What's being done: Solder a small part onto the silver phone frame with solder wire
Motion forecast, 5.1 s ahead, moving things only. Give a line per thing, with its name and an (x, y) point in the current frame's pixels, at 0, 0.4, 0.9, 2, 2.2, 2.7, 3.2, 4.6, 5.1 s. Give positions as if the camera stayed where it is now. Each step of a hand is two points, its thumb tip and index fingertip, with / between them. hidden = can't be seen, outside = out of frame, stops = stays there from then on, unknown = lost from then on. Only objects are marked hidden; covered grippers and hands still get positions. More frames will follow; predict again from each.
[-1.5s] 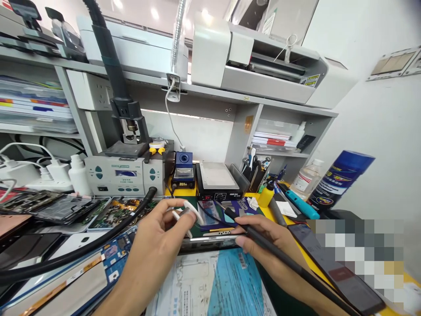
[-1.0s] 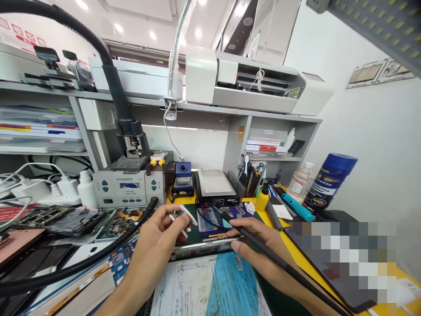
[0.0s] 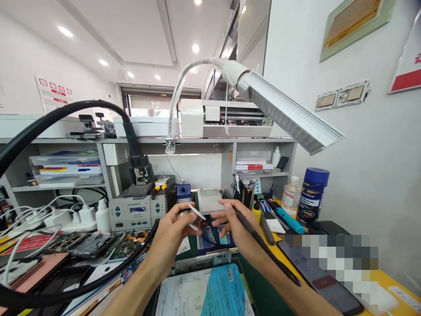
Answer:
black soldering iron: (250, 230) (242, 239) (242, 235) (241, 230) (245, 216) (244, 214) (243, 215) stops
solder wire spool with blue and yellow label: (193, 217) (195, 226) (193, 235) (189, 231) (178, 219) (178, 218) (183, 224) (185, 227) (185, 227)
left hand: (197, 210)/(196, 205) (200, 219)/(195, 212) (208, 236)/(199, 220) (199, 233)/(190, 224) (187, 219)/(180, 211) (181, 215)/(179, 208) (188, 220)/(185, 213) (190, 222)/(187, 215) (190, 223)/(187, 215)
right hand: (226, 198)/(217, 201) (206, 233)/(211, 219) (212, 228)/(217, 222) (214, 227)/(217, 218) (235, 201)/(224, 204) (231, 212)/(233, 211) (228, 211)/(230, 214) stops

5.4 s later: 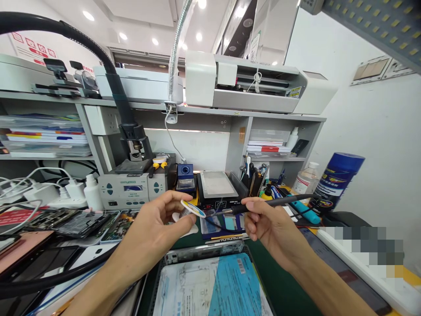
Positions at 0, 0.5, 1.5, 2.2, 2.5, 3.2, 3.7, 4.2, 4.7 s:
left hand: (196, 209)/(192, 199) (198, 210)/(193, 201) (200, 213)/(194, 202) (200, 214)/(195, 203) (201, 214)/(196, 203) (198, 214)/(195, 203) (203, 220)/(197, 206) stops

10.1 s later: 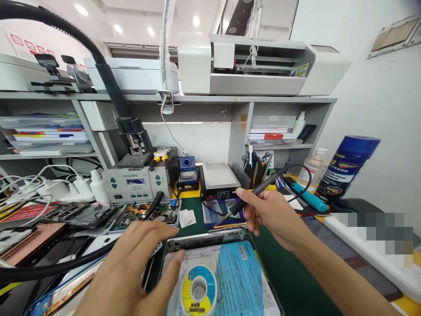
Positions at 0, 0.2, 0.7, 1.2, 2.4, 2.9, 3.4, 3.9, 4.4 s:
black soldering iron: (255, 192) (253, 192) (250, 196) (248, 198) (248, 197) (248, 197) (252, 196) stops
left hand: (178, 244)/(177, 230) (179, 233)/(180, 220) (181, 241)/(184, 231) (178, 239)/(178, 232) (177, 243)/(177, 233) (176, 242)/(177, 229) (176, 241)/(177, 229) (177, 241)/(177, 230) (181, 241)/(182, 226)

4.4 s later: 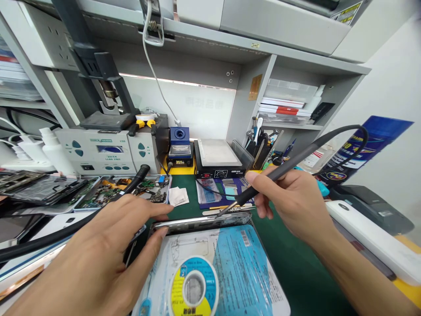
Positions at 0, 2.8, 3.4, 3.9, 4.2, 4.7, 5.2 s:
black soldering iron: (271, 177) (288, 171) (284, 170) (283, 174) (299, 167) (312, 176) (315, 187)
silver phone frame: (203, 223) hidden (199, 214) (199, 211) (201, 214) (210, 222) (212, 224)
right hand: (242, 173)/(260, 200) (250, 168)/(263, 197) (248, 164)/(260, 194) (247, 170)/(251, 189) (258, 161)/(262, 183) (268, 172)/(275, 193) (261, 183)/(268, 206)

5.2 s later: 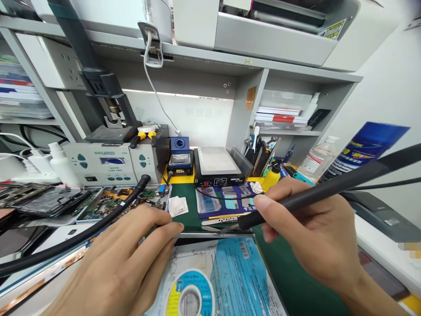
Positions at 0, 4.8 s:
black soldering iron: (306, 197) (336, 195)
left hand: (165, 234)/(180, 229) (165, 226)/(188, 217)
right hand: (255, 193)/(262, 217) (267, 189)/(280, 220)

